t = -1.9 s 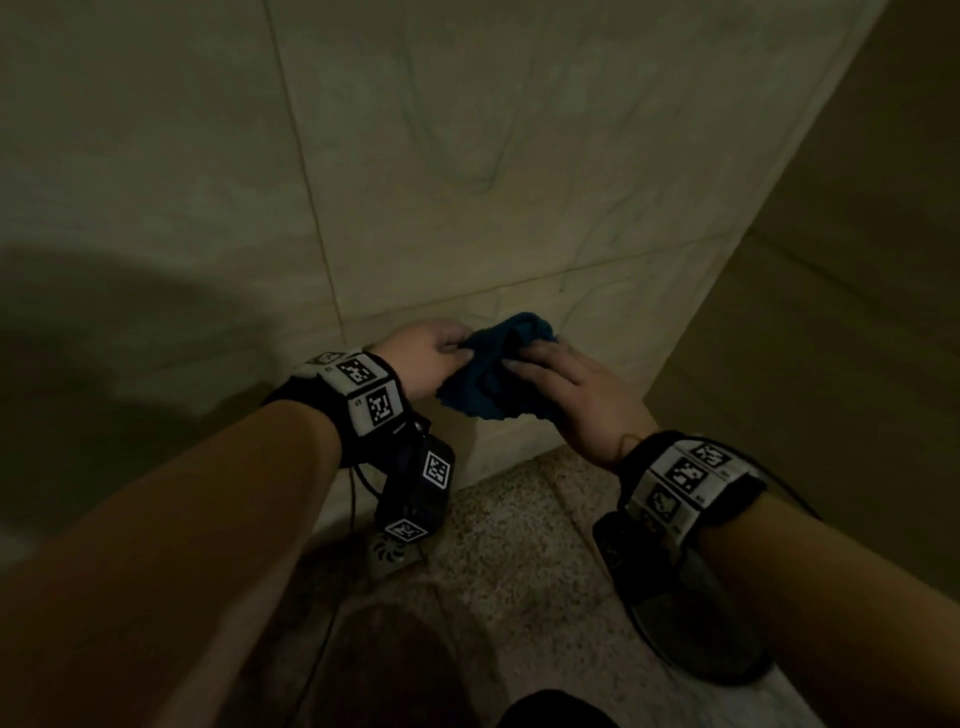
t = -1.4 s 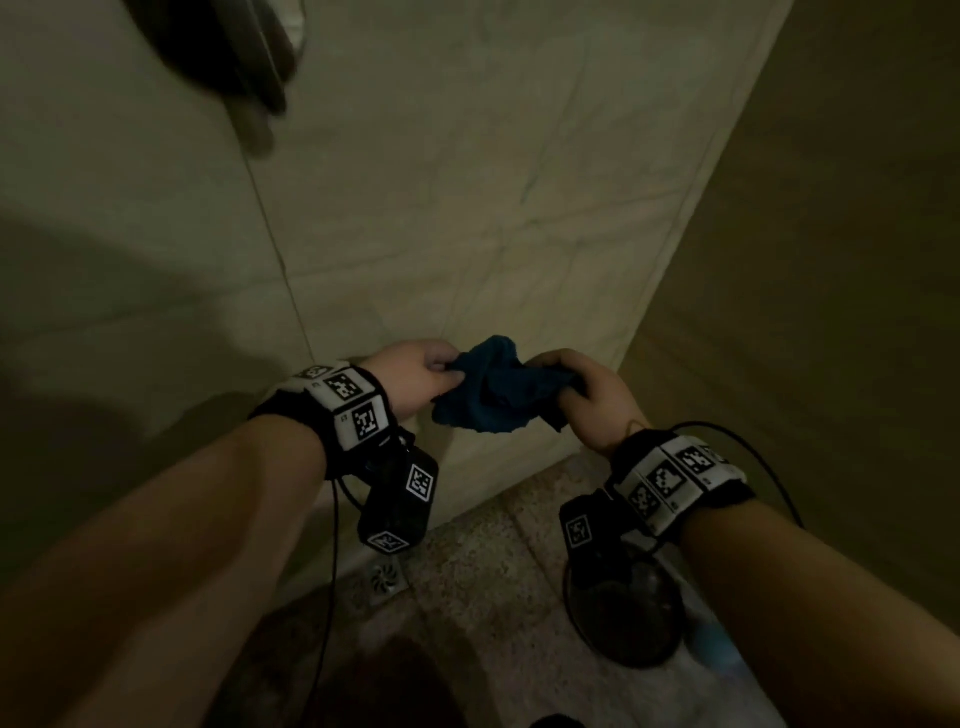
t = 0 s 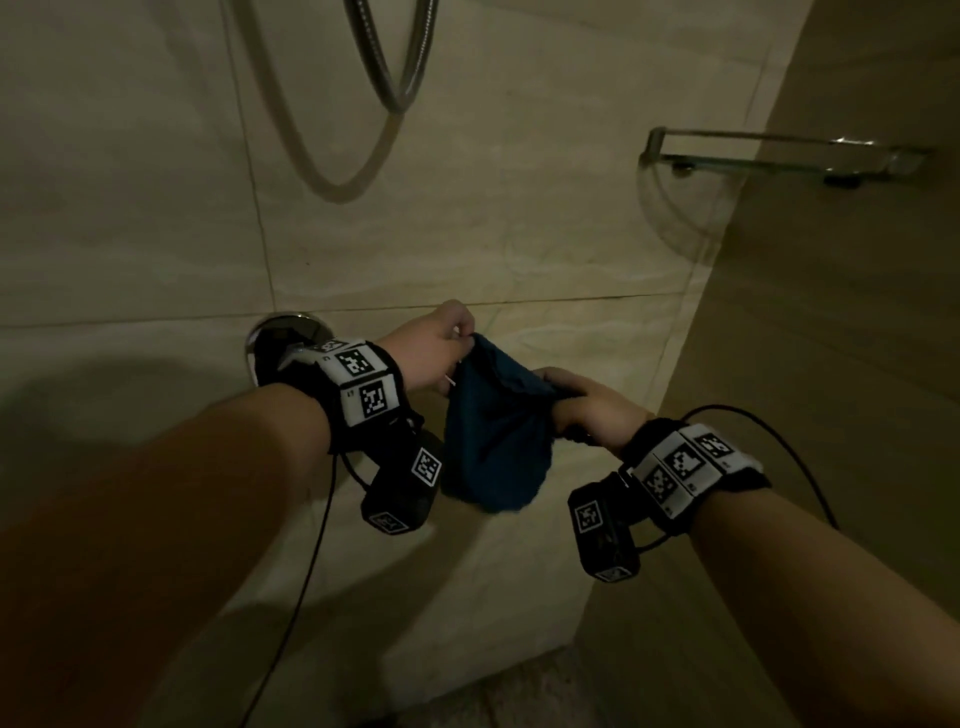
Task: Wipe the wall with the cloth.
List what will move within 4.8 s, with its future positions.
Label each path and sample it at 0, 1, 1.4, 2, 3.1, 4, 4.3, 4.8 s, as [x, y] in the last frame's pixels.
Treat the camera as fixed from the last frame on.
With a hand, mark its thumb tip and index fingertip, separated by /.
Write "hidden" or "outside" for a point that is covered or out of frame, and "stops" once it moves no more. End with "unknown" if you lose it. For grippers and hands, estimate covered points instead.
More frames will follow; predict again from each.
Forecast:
dark teal cloth: [498, 425] [479, 392] [502, 335] [531, 243] [553, 158] [526, 151] [525, 102] [503, 153]
left hand: [468, 338]/[471, 342] [457, 333]/[473, 317] [487, 270]/[505, 242] [511, 175]/[500, 169] [478, 157]/[486, 94] [434, 164]/[397, 3] stops
right hand: [550, 424]/[513, 391] [537, 341]/[544, 361] [514, 297]/[522, 296] [564, 181]/[564, 178] [526, 160]/[538, 111] [483, 163]/[499, 107] [477, 106]/[498, 38] [463, 169]/[475, 109]

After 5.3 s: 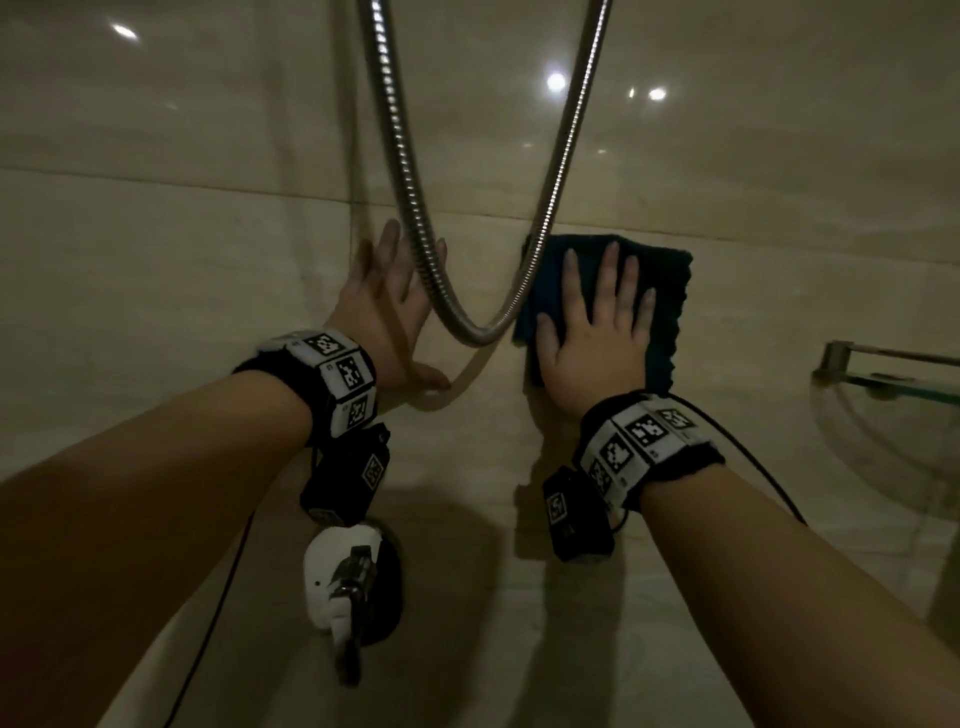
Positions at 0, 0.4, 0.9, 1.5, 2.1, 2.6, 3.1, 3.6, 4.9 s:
dark teal cloth: [605, 311] [561, 361] [505, 363] [457, 306] [438, 381] [434, 461] [454, 446] [498, 416] [586, 490]
left hand: [456, 379]/[438, 238] [407, 378]/[395, 231] [374, 382]/[373, 240] [358, 394]/[337, 240] [357, 396]/[336, 263] [355, 414]/[330, 281] [355, 421]/[332, 282] [364, 416]/[344, 285] [481, 407]/[494, 339]
right hand: [541, 314]/[573, 251] [503, 359]/[536, 300] [453, 373]/[480, 310] [404, 316]/[434, 256] [385, 385]/[419, 329] [390, 472]/[417, 418] [409, 453]/[442, 402] [454, 415]/[490, 365] [544, 510]/[552, 454]

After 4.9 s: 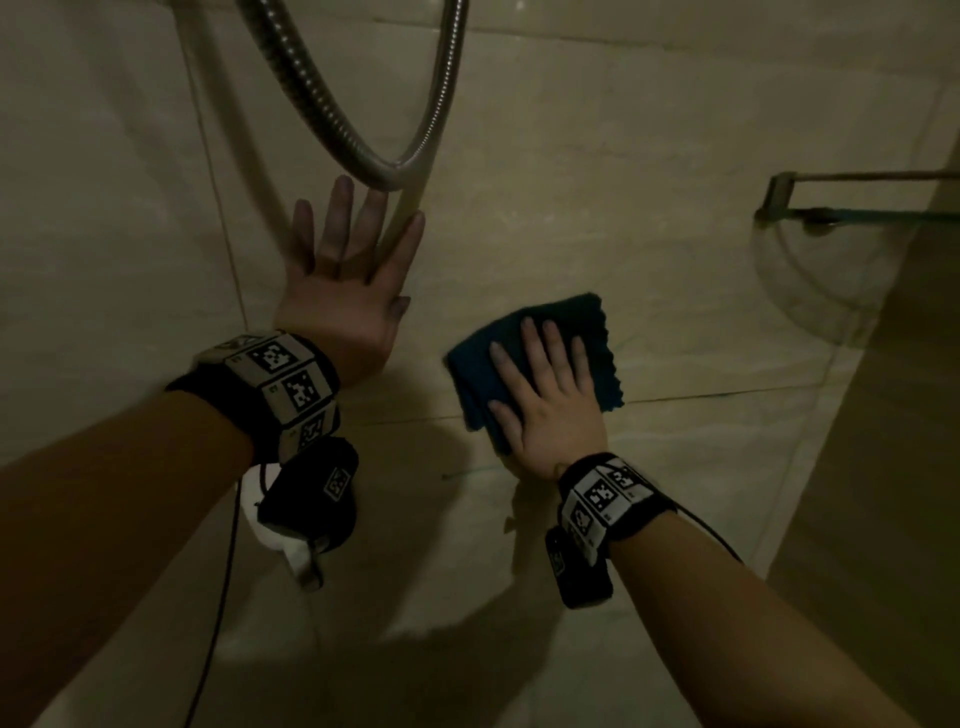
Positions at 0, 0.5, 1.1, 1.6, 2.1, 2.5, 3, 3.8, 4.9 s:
dark teal cloth: [534, 366] [592, 289] [613, 318] [625, 354] [670, 291] [667, 342] [673, 131] [674, 254] [705, 337]
left hand: [410, 290]/[413, 203] [477, 288]/[478, 194] [525, 272]/[528, 183] [529, 294]/[527, 197] [533, 318]/[526, 227] [580, 289]/[574, 152] [550, 281]/[521, 118] [553, 344]/[566, 188] [594, 342]/[619, 238]
right hand: [494, 393]/[496, 335] [548, 310]/[566, 244] [564, 336]/[581, 273] [578, 370]/[597, 313] [619, 297]/[655, 239] [621, 345]/[643, 291] [612, 139]/[652, 55] [625, 263]/[649, 199] [678, 338]/[720, 303]

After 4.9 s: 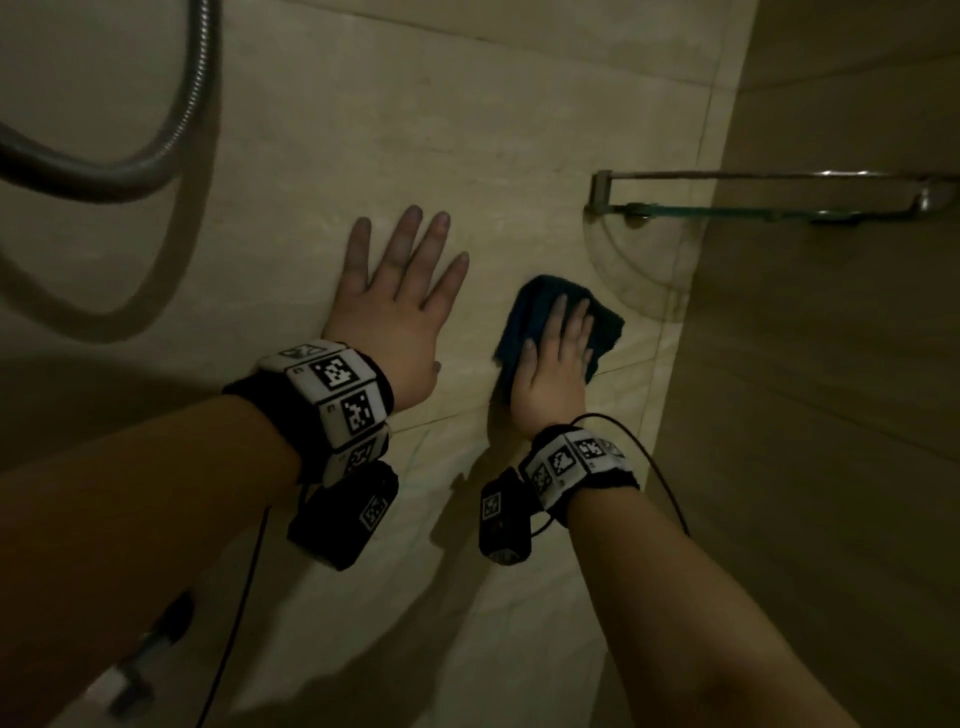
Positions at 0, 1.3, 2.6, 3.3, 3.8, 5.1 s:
dark teal cloth: [557, 330] [601, 396] [601, 390] [602, 384] [571, 421] [617, 399]
left hand: [451, 350]/[460, 240] [517, 354]/[518, 245] [498, 438]/[516, 363] [504, 441]/[516, 368] [491, 444]/[509, 356] [485, 442]/[512, 328]
right hand: [532, 334]/[565, 295] [571, 402]/[599, 362] [567, 401]/[598, 357] [566, 389]/[596, 345] [537, 433]/[561, 388] [589, 411]/[613, 374]

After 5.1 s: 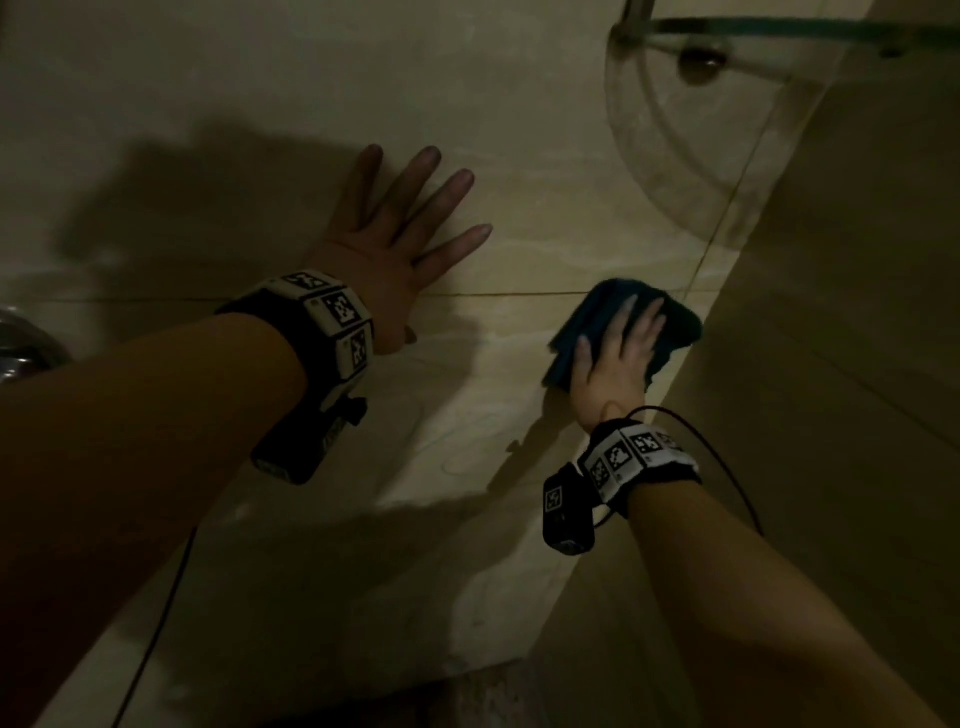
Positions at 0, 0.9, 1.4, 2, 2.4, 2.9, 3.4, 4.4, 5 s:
dark teal cloth: [621, 330] [579, 381] [591, 342] [548, 408] [639, 333] [597, 389] [554, 397] [474, 348] [426, 377]
left hand: [431, 337]/[473, 197] [435, 350]/[474, 209] [441, 349]/[475, 212] [433, 349]/[479, 221] [439, 355]/[476, 254] [394, 398]/[433, 323] [384, 399]/[421, 327] [252, 381]/[246, 276] [222, 400]/[226, 278]
right hand: [581, 336]/[627, 299] [535, 384]/[574, 346] [548, 344]/[590, 305] [513, 402]/[553, 372] [602, 329]/[648, 300] [555, 390]/[596, 356] [510, 397]/[544, 360] [421, 344]/[461, 297] [372, 385]/[407, 337]

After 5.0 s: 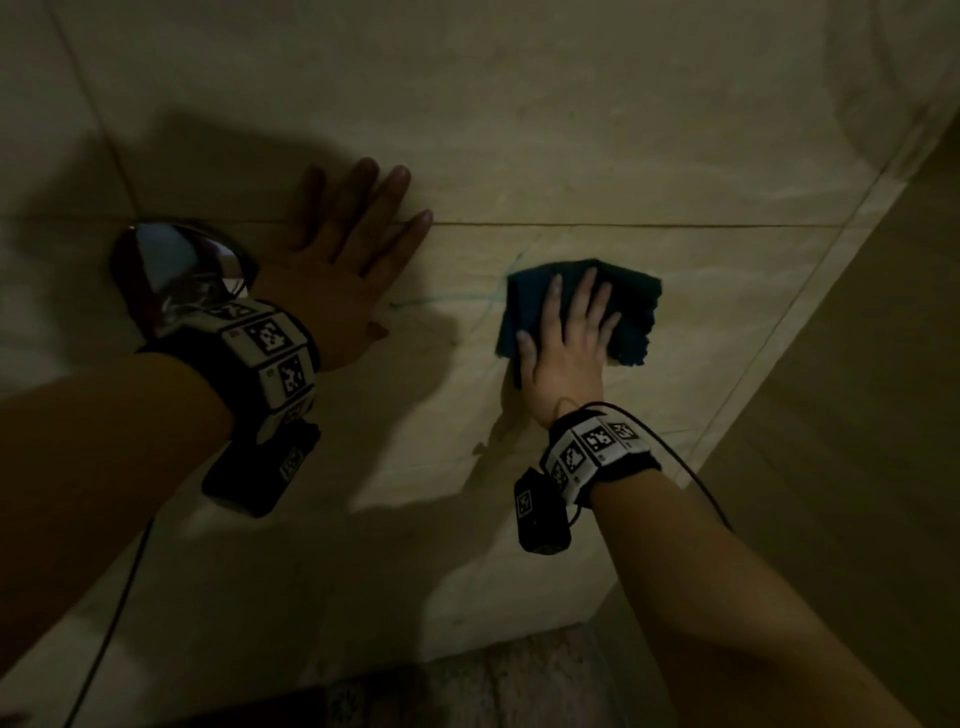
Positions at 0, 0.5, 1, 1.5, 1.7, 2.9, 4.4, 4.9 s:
dark teal cloth: [579, 315] [573, 266] [546, 303] [536, 275] [518, 314] [449, 272] [434, 314] [433, 314]
left hand: [383, 336]/[423, 199] [377, 337]/[413, 187] [355, 321]/[398, 141] [354, 322]/[403, 139] [351, 316]/[403, 140] [284, 341]/[327, 209] [324, 315]/[325, 221] [317, 332]/[332, 265]
right hand: [522, 324]/[559, 275] [504, 274]/[551, 222] [482, 328]/[511, 270] [477, 314]/[489, 251] [476, 363]/[462, 311] [404, 315]/[391, 251] [414, 359]/[378, 315] [410, 363]/[375, 317]

